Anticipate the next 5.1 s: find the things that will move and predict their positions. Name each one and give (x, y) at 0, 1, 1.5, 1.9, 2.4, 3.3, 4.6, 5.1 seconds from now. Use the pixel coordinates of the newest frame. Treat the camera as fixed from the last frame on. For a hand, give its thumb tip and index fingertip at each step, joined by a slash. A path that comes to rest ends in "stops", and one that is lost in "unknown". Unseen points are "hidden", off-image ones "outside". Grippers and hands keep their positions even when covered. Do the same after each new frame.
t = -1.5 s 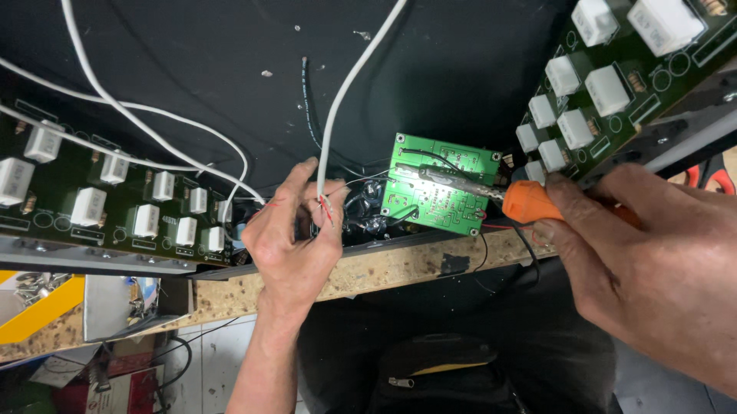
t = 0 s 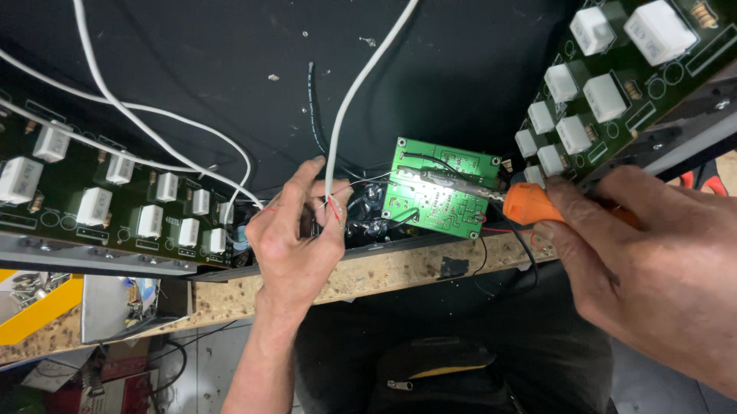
orange-handled soldering iron: (521, 204) (520, 204) (520, 205) (520, 204) (528, 218) (532, 220) outside outside
thin silver solder wire: (363, 181) (363, 180) (364, 181) (365, 180) (360, 189) (346, 199) (641, 334) hidden
white cable with stripped red and bare leads: (350, 90) (350, 90) (351, 91) (350, 89) (348, 99) (364, 120) stops
left hand: (335, 189)/(322, 163) (331, 191)/(320, 160) (332, 192)/(325, 161) (333, 187)/(330, 159) (333, 194)/(316, 169) (320, 199)/(307, 178) (651, 355)/(636, 300) (384, 222)/(394, 194)
right hand: (554, 246)/(558, 181) (562, 252)/(557, 184) (559, 251)/(557, 184) (563, 252)/(562, 187) (563, 256)/(572, 199) (565, 254)/(571, 196) (677, 339)/(709, 368) unknown

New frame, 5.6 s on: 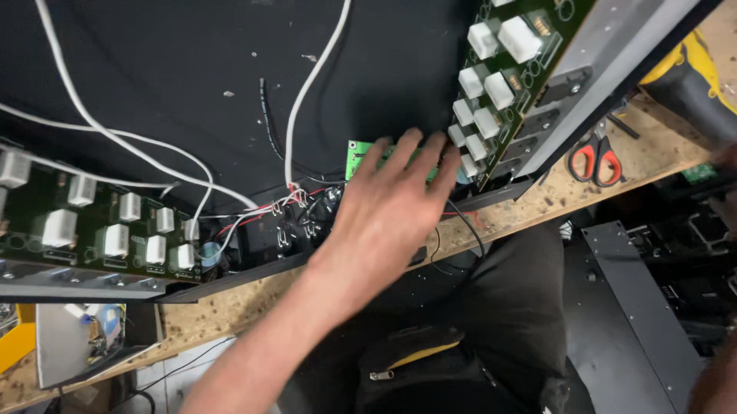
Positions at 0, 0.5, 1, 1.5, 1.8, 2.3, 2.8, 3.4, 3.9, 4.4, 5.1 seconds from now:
orange-handled soldering iron: (623, 235) (611, 225) (562, 286) (521, 283) (515, 283) (509, 282) (512, 284) (519, 271) (529, 269) (531, 261) (531, 262)
small green circuit board with blue relays: (394, 178) (405, 185) (377, 256) (383, 258) (381, 262) (380, 263) (378, 262) (395, 263) (400, 267) (401, 261) (403, 255)
left hand: (398, 205)/(449, 149) (360, 175)/(399, 173) (400, 310)/(408, 290) (397, 317)/(409, 301) (387, 321)/(401, 304) (385, 317)/(396, 305) (384, 324)/(399, 309) (363, 336)/(368, 327) (301, 230)/(303, 214) (286, 189)/(293, 213) (300, 243)/(306, 227)
right hand: (701, 171)/(685, 184) (546, 258)/(539, 242) (474, 275)/(468, 272) (441, 283)/(449, 284) (434, 289)/(443, 280) (429, 290)/(438, 290) (432, 288)/(439, 293) (445, 286)/(450, 282) (449, 288)/(457, 288) (455, 281)/(459, 278) (461, 277)/(466, 276)

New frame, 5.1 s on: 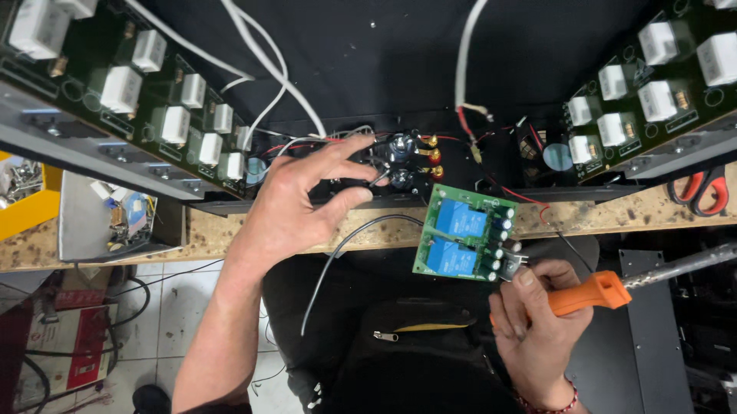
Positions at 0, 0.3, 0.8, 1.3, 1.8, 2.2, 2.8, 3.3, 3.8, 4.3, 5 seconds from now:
orange-handled soldering iron: (622, 285) (613, 282) (620, 282) (614, 282) (591, 279) (594, 277) (596, 276) (609, 280) (608, 270) (607, 275) (625, 244)
small green circuit board with blue relays: (464, 235) (466, 239) (468, 236) (460, 226) (442, 209) (443, 208) (444, 208) (462, 213) (463, 208) (440, 212) (459, 192)
left hand: (367, 191)/(377, 174) (370, 207)/(361, 146) (374, 203)/(353, 152) (377, 210)/(350, 175) (365, 212)/(367, 200) (364, 208)/(370, 203) (370, 210)/(372, 201) (365, 211)/(365, 204) (364, 204)/(368, 202) (378, 217)/(375, 201) (409, 187)/(409, 169)
right hand: (526, 277)/(532, 278) (527, 280)/(530, 275) (530, 275)/(533, 279) (519, 271)/(527, 286) (493, 257)/(504, 280) (497, 260)/(505, 279) (495, 256)/(507, 283) (516, 261)/(523, 289) (524, 263)/(526, 278) (509, 256)/(512, 282) (535, 215)/(520, 243)

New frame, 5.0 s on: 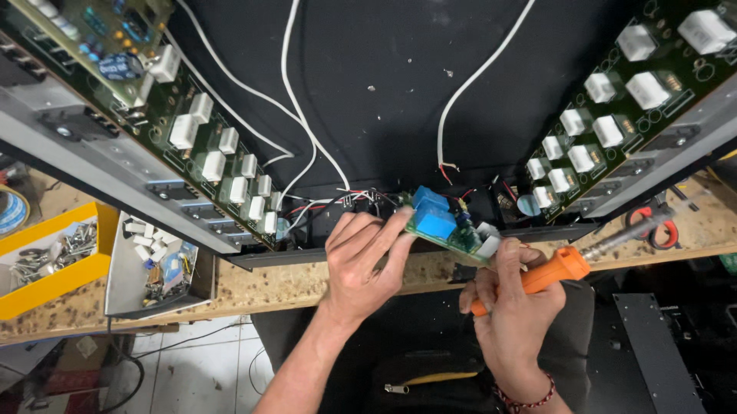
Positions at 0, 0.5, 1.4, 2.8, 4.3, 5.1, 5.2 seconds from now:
orange-handled soldering iron: (578, 259) (596, 252) (588, 243) (563, 279) (567, 263) (566, 228) (567, 225)
small green circuit board with blue relays: (449, 228) (455, 213) (454, 200) (435, 253) (435, 235) (455, 195) (455, 196)
left hand: (411, 225)/(410, 211) (406, 215)/(411, 201) (399, 231)/(412, 224) (378, 249)/(379, 234) (385, 235)/(379, 221) (412, 197)/(408, 159) (417, 192)/(409, 156)
right hand: (510, 243)/(502, 267) (499, 232)/(507, 231) (495, 224)/(496, 223) (494, 265)/(494, 288) (494, 249)/(487, 273) (490, 218)/(494, 214) (490, 220)/(491, 218)

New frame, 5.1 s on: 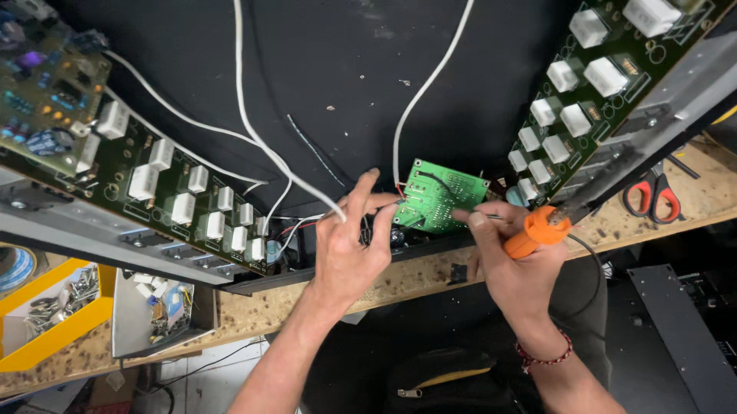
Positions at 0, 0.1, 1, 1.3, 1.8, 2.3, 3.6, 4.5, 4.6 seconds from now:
orange-handled soldering iron: (553, 220) (554, 216) (508, 207) (515, 214) (538, 228) (500, 252) (475, 258) stops
small green circuit board with blue relays: (441, 197) (441, 197) (427, 204) stops
left hand: (393, 207)/(381, 171) (397, 201)/(382, 168) (375, 200)/(373, 192) (379, 201)/(343, 170) (379, 192)/(350, 173) (383, 192)/(353, 180) (375, 192)/(348, 189) stops
right hand: (476, 218)/(479, 213) (476, 220)/(476, 217) (449, 226)/(446, 226) (455, 221)/(451, 224) (471, 230)/(472, 205) (516, 283)/(519, 263) (498, 285)/(498, 259) stops

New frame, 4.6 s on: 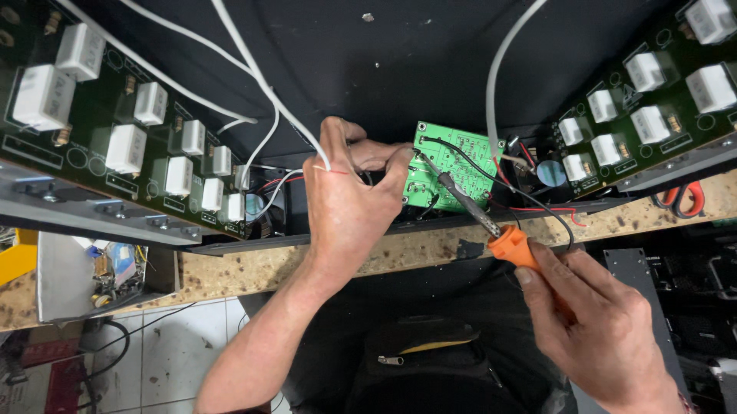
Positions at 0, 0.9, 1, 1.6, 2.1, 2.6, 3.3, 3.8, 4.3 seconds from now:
orange-handled soldering iron: (503, 238) (503, 240) (504, 241) (500, 241) (501, 244) (487, 255) (493, 251) stops
left hand: (404, 149)/(368, 143) (404, 150)/(369, 143) (405, 150)/(367, 143) (405, 151)/(368, 144) (405, 152)/(369, 144) (405, 152)/(369, 145) (405, 153)/(375, 146) (406, 152)/(377, 144) (408, 151)/(385, 145)
right hand: (526, 273)/(533, 247) (528, 275)/(533, 248) (529, 275)/(534, 248) (519, 279)/(532, 251) (519, 282)/(530, 254) (500, 301)/(516, 274) (507, 294)/(522, 269) (509, 297)/(522, 268) (514, 294)/(526, 265)

